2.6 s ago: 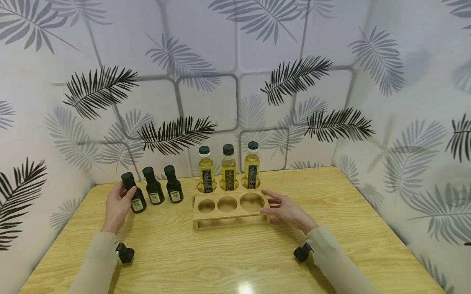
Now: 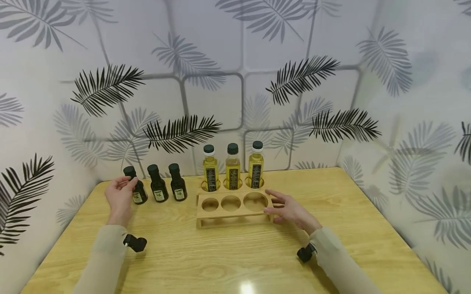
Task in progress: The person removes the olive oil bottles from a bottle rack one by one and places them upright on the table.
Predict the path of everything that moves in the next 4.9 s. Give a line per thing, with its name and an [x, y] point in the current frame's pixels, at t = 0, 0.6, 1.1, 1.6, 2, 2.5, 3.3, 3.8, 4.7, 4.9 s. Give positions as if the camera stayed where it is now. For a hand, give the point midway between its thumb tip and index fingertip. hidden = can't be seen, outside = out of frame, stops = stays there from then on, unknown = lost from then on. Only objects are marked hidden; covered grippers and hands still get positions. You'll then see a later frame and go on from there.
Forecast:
left hand: [144, 175] [164, 170] [177, 169] [192, 170] [198, 169] [205, 168] [212, 163] stops

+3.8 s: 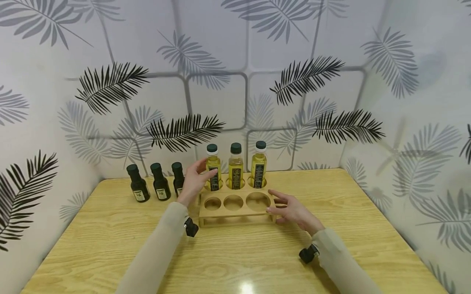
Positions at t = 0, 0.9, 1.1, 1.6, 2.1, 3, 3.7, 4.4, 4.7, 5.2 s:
yellow olive oil bottle with white neck: [213, 169] [213, 170] [213, 171] [210, 167] [206, 164] [189, 173] [181, 179] [176, 188] stops
left hand: [215, 162] [214, 163] [213, 164] [212, 158] [207, 156] [189, 162] [182, 168] [178, 175] stops

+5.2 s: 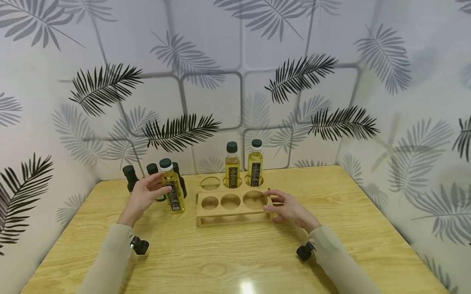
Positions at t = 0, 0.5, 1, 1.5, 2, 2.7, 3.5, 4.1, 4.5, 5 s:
left hand: [174, 176] [173, 176] [171, 173] [166, 172] [179, 176] [201, 175] [215, 169] [221, 164] [225, 161] [230, 160]

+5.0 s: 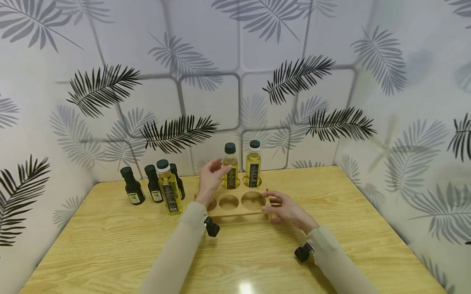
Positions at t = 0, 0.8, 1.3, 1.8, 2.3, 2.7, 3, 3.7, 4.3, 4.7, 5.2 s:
amber olive oil bottle with green cap: [230, 167] [231, 168] [228, 166] [225, 164] [222, 164] [219, 167] [212, 171] [199, 180] [186, 185] [170, 188] [152, 185]
left hand: [229, 161] [232, 161] [230, 158] [225, 154] [225, 154] [224, 157] [218, 160] [206, 166] [194, 174] [177, 176] [162, 172]

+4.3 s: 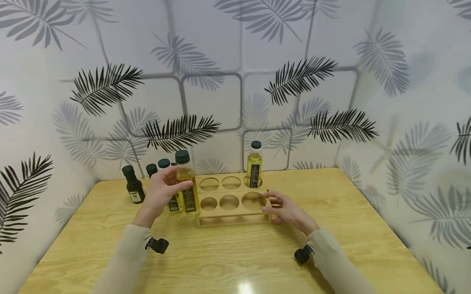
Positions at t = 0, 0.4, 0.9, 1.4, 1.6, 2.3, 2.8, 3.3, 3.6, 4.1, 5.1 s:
amber olive oil bottle with green cap: [187, 185] [170, 187] [151, 184] [144, 185] [143, 186] [144, 191] stops
left hand: [195, 173] [178, 175] [163, 172] [157, 172] [157, 174] [157, 177] [156, 180] [154, 178] [147, 174] [137, 170] [169, 169]

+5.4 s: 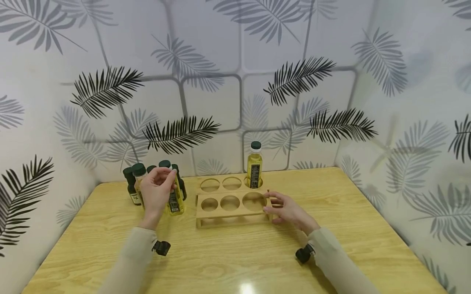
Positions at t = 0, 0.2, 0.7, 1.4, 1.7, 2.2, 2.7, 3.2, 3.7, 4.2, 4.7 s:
yellow olive oil bottle with white neck: [255, 167] [255, 167] [255, 167] [255, 167] [255, 167] [255, 167] [255, 167] [255, 167] [255, 167] [253, 164] [245, 161]
left hand: [181, 170] [189, 170] [208, 169] [224, 168] [229, 167] [244, 162] [252, 160] [255, 158] [254, 158] [254, 154] [246, 149]

